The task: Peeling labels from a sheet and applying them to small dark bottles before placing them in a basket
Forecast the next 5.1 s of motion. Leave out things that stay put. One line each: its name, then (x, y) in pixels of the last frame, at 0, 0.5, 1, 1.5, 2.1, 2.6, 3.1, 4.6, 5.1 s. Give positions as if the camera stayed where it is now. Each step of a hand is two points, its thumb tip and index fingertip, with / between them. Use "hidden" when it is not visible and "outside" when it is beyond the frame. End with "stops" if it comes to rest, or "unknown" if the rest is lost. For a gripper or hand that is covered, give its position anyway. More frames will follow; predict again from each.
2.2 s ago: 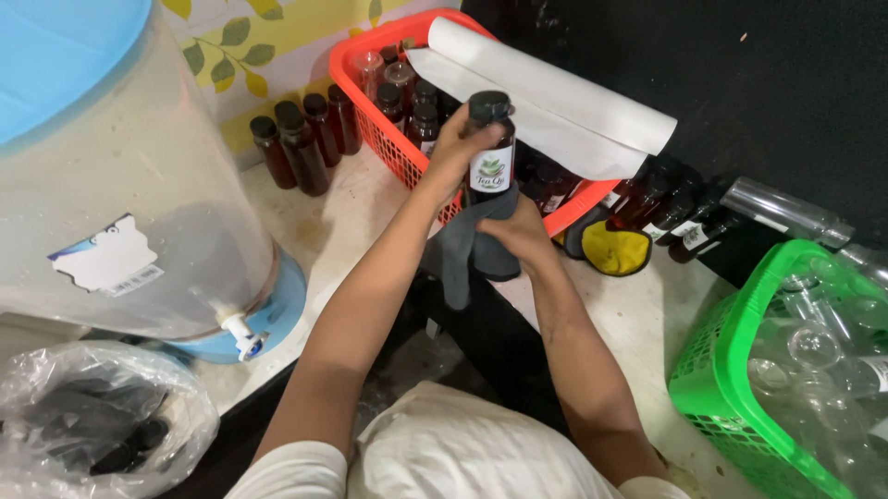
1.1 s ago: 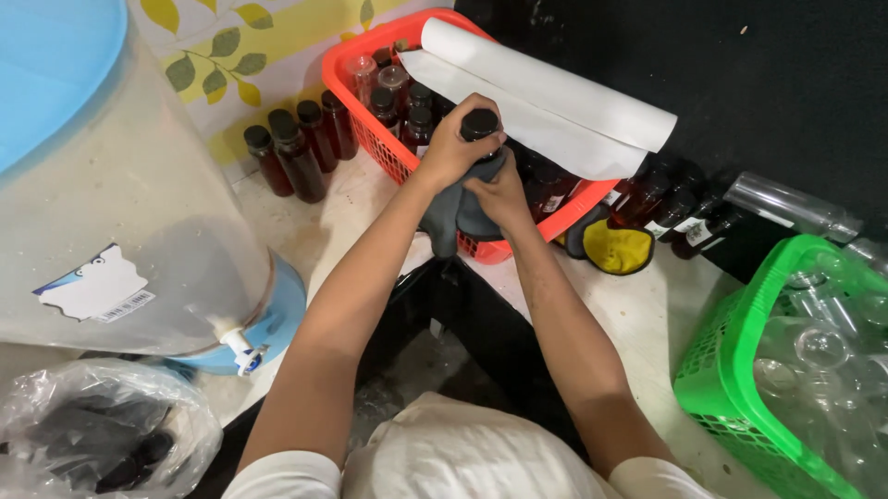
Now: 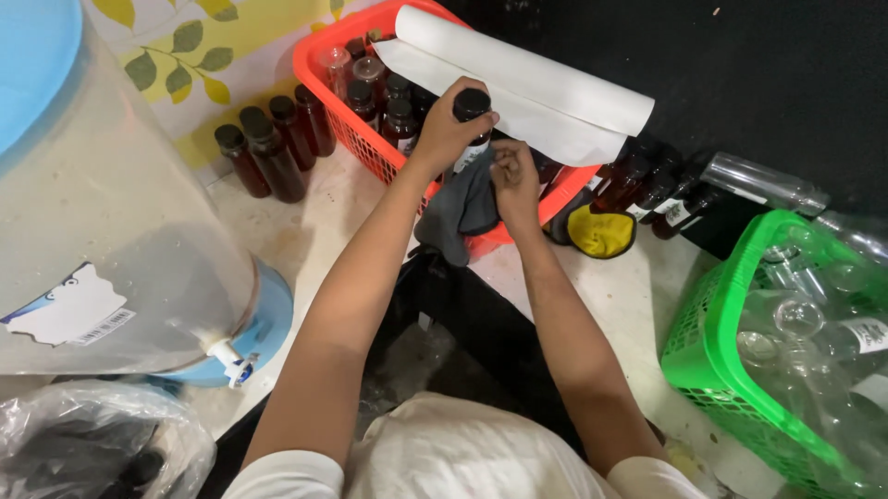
dark gray cloth: (459, 208) (469, 206) (473, 209) (459, 196) (442, 206) (443, 207) (436, 203) (450, 191) (440, 182)
left hand: (498, 114)/(489, 108) (492, 115)/(482, 107) (500, 118)/(491, 110) (498, 118)/(488, 106) (502, 125)/(492, 105) (490, 132)/(484, 115) (487, 135)/(478, 121) (493, 132)/(475, 124) (492, 122)/(477, 113)
right hand: (494, 165)/(493, 148) (530, 158)/(527, 150) (515, 153)/(515, 141) (473, 164)/(504, 146) (441, 181)/(470, 152) (441, 190)/(475, 138) (421, 192)/(455, 155) (433, 164)/(473, 115) (425, 154)/(449, 113)

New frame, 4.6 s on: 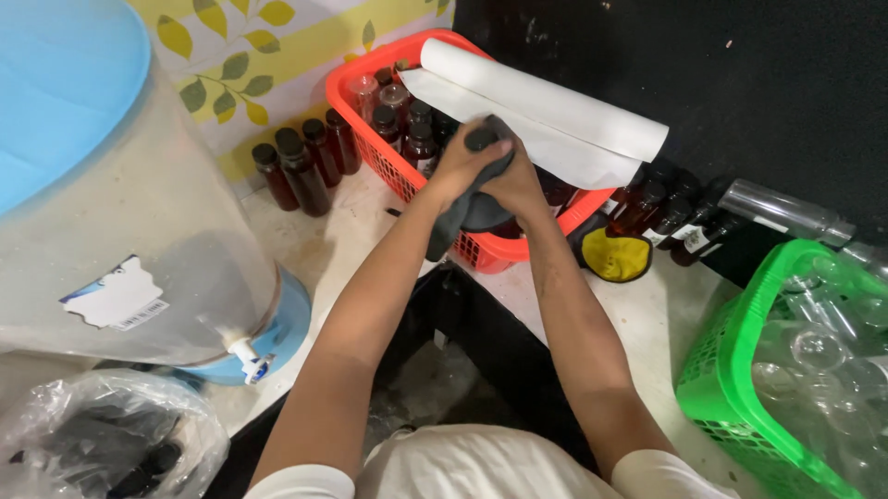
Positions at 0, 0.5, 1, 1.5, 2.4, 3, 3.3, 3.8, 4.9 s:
dark bottle with black cap and white label: (480, 164) (475, 155) (467, 175) (470, 159) (472, 161) (472, 165) (471, 168) (468, 178) (479, 179)
dark gray cloth: (468, 202) (459, 193) (452, 226) (446, 207) (451, 206) (452, 215) (448, 211) (462, 237) (459, 231)
left hand: (512, 148)/(496, 140) (511, 137)/(497, 129) (499, 143)/(481, 113) (497, 148)/(479, 130) (489, 125)/(490, 121) (488, 120)/(493, 123) (488, 135)/(495, 132) (486, 132)/(495, 140) (490, 128)/(500, 130)
right hand: (453, 176)/(494, 131) (446, 166)/(471, 128) (443, 214)/(472, 172) (445, 160)/(474, 132) (445, 175)/(464, 137) (449, 190)/(473, 150) (440, 190)/(456, 144) (452, 223)/(466, 194) (465, 200)/(477, 171)

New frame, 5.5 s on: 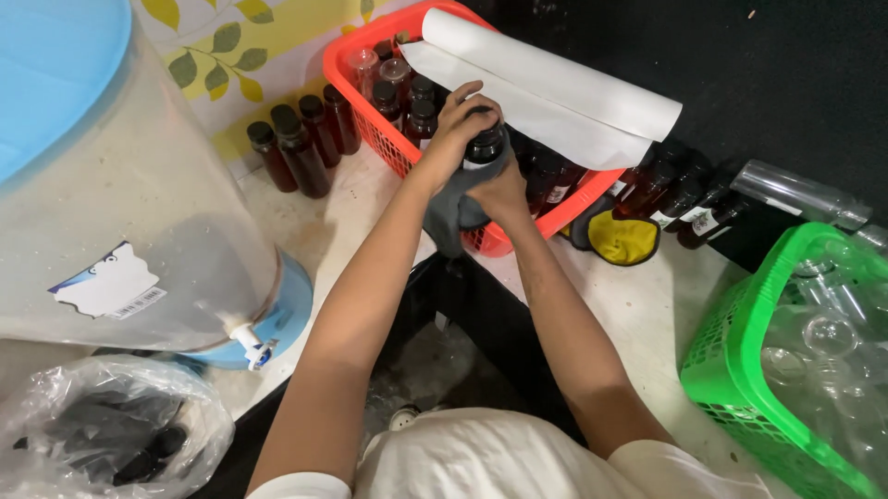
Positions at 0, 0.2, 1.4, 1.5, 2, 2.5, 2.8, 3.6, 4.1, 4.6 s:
dark bottle with black cap and white label: (480, 157) (479, 167) (481, 154) (481, 155) (480, 161) (482, 145) (482, 151) (486, 132) (482, 158) (477, 153)
dark gray cloth: (454, 202) (459, 222) (468, 214) (463, 209) (458, 212) (462, 195) (462, 204) (467, 176) (455, 208) (465, 213)
right hand: (458, 176)/(488, 130) (460, 205)/(470, 178) (463, 192)/(476, 160) (462, 176)/(473, 139) (461, 184)/(462, 166) (465, 167)/(486, 140) (466, 187)/(475, 164) (465, 148)/(477, 109) (459, 176)/(468, 153) (464, 181)/(471, 164)

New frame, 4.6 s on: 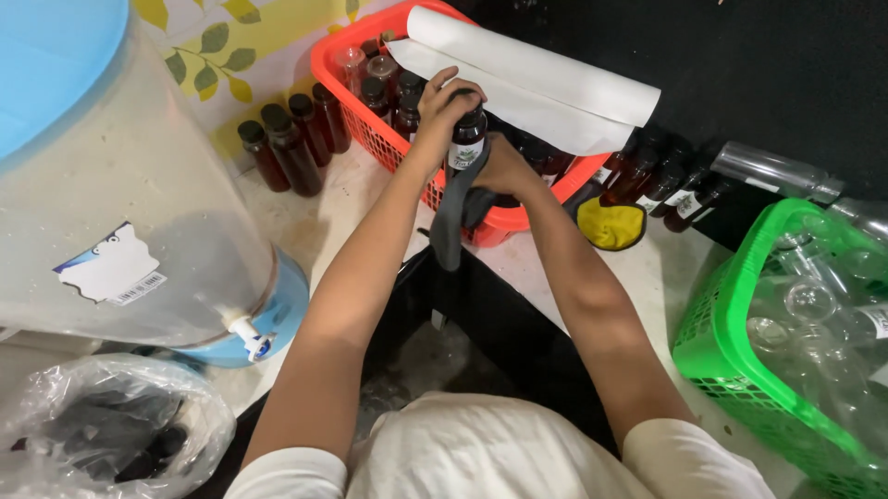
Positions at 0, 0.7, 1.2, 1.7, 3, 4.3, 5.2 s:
dark bottle with black cap and white label: (465, 148) (465, 152) (468, 128) (464, 153) (467, 131) (460, 153) (459, 135)
dark gray cloth: (455, 209) (458, 210) (451, 180) (455, 208) (448, 172) (443, 207) (439, 188)
right hand: (453, 178)/(459, 161) (444, 193)/(448, 159) (450, 150)/(456, 108) (448, 192)/(452, 173) (453, 148)/(470, 93) (434, 185)/(462, 149) (430, 162)/(456, 135)

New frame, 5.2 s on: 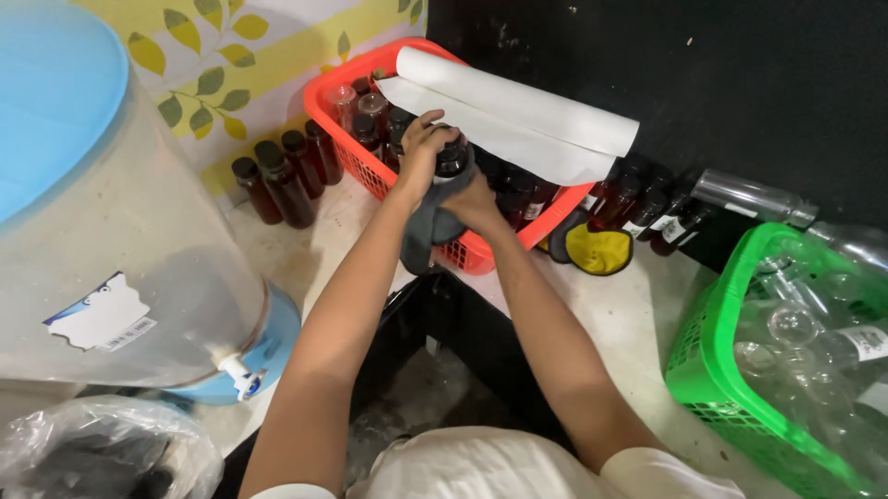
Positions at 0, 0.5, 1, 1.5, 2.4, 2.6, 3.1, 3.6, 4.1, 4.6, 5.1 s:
dark bottle with black cap and white label: (450, 168) (449, 180) (452, 160) (451, 184) (450, 172) (449, 179) (450, 173) (447, 176) (446, 188) stops
dark gray cloth: (431, 218) (439, 237) (438, 216) (439, 240) (429, 219) (429, 227) (439, 226) (434, 223) (441, 243) (432, 229) (440, 238)
left hand: (458, 130)/(462, 138) (458, 128)/(469, 142) (460, 135)/(458, 135) (466, 132)/(456, 128) (452, 140)/(461, 146) (455, 139)/(463, 145) (460, 134)/(453, 122) (455, 144)/(464, 149) (456, 141)/(467, 149) (451, 145)/(460, 152) (461, 139)/(466, 146)
right hand: (422, 193)/(447, 166) (437, 221)/(459, 171) (432, 185)/(441, 142) (430, 228)/(454, 193) (417, 196)/(434, 163) (421, 208)/(437, 182) (425, 198)/(442, 171) (415, 200)/(434, 164) (431, 221)/(451, 181) (418, 204)/(433, 179) (433, 222)/(455, 172)

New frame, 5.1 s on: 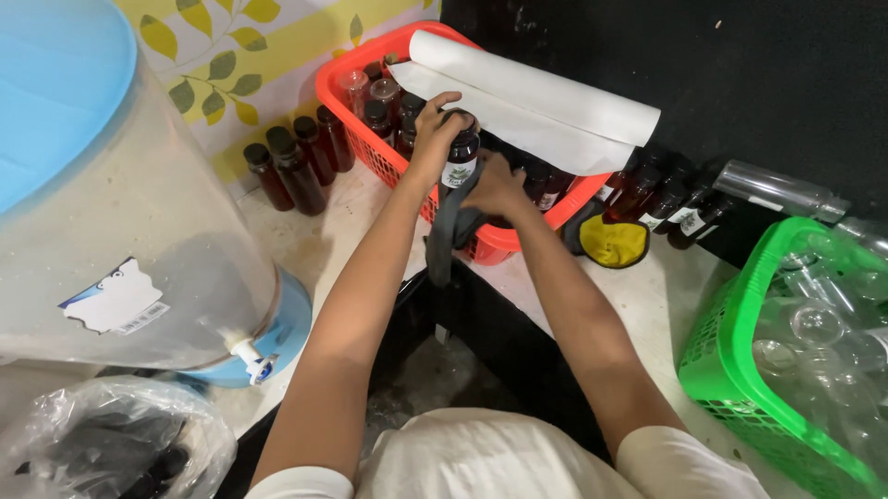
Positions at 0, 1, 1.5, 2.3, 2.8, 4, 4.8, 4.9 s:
dark bottle with black cap and white label: (458, 168) (460, 161) (460, 171) (459, 171) (457, 170) (468, 146) (469, 167) (469, 173)
dark gray cloth: (448, 225) (450, 217) (445, 224) (441, 225) (452, 227) (454, 188) (442, 211) (444, 222)
right hand: (441, 208)/(464, 158) (448, 192)/(460, 152) (434, 208)/(447, 181) (434, 205)/(446, 178) (446, 209)/(467, 172) (449, 157)/(447, 129) (441, 196)/(455, 175) (444, 201)/(457, 179)

